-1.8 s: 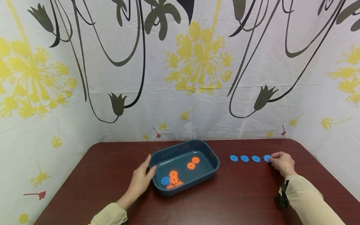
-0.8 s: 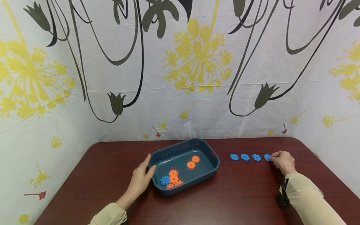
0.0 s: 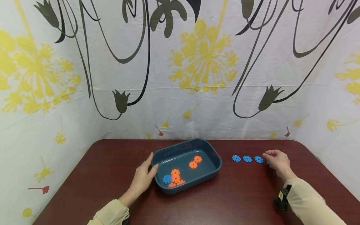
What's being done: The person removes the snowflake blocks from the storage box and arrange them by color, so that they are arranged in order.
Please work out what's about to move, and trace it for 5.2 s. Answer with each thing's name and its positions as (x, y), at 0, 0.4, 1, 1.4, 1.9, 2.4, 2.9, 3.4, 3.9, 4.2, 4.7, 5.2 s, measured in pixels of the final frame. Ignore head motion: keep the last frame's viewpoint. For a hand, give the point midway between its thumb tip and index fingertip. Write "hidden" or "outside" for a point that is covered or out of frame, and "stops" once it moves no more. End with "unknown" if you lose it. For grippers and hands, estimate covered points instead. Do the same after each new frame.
blue snowflake block: (167, 179) (167, 179) (167, 179) (167, 179) (167, 179) (166, 179) (166, 179) (166, 179) (165, 177) (166, 174) (169, 170) (179, 163)
right hand: (268, 154) (238, 144) (196, 155) (178, 168) (171, 176) (170, 178) (170, 179) (170, 178) (169, 176) (169, 173) (173, 168) (183, 162)

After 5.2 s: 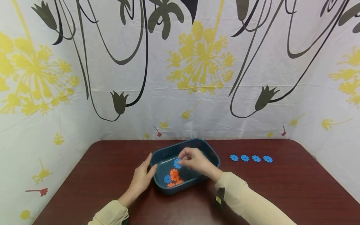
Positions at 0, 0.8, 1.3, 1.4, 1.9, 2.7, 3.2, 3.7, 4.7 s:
blue snowflake block: (178, 163) (202, 154) (227, 152) (232, 153) (255, 154) (277, 158) stops
right hand: (181, 162) (207, 153) (232, 151) (236, 151) (260, 152) (283, 159) (285, 160) stops

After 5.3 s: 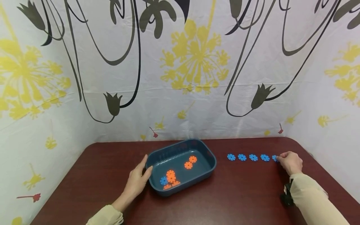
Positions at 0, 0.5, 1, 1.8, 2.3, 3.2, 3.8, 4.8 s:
right hand: (283, 158) (262, 150) (225, 144) (176, 164) (168, 174) (168, 180) stops

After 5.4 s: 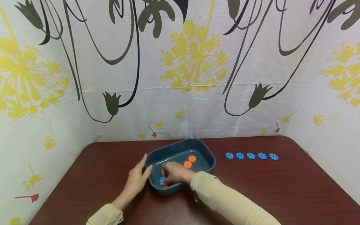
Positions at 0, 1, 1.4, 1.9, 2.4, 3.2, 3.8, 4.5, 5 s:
blue snowflake block: (163, 181) (162, 174) (164, 167) (173, 161) (183, 156) (208, 150) (244, 146) (272, 150) (279, 153)
right hand: (167, 182) (165, 172) (167, 165) (177, 158) (187, 153) (212, 148) (249, 144) (277, 150) (285, 153)

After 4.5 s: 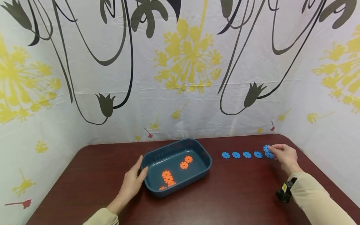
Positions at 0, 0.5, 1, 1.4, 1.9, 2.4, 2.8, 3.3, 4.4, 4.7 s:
blue snowflake block: (267, 149) (274, 152) (279, 154) stops
right hand: (273, 149) (281, 152) (285, 155) (286, 155) (286, 157) (287, 156) (282, 151) (234, 138) (175, 173) (173, 177)

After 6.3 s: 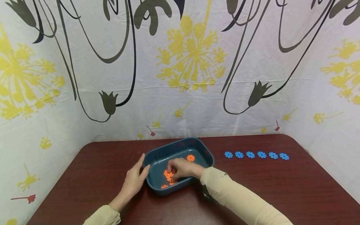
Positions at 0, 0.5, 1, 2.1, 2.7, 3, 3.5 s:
orange snowflake block: (169, 177) (169, 176) (169, 169) (223, 151) (232, 164) stops
right hand: (174, 178) (173, 176) (173, 168) (228, 151) (237, 163) stops

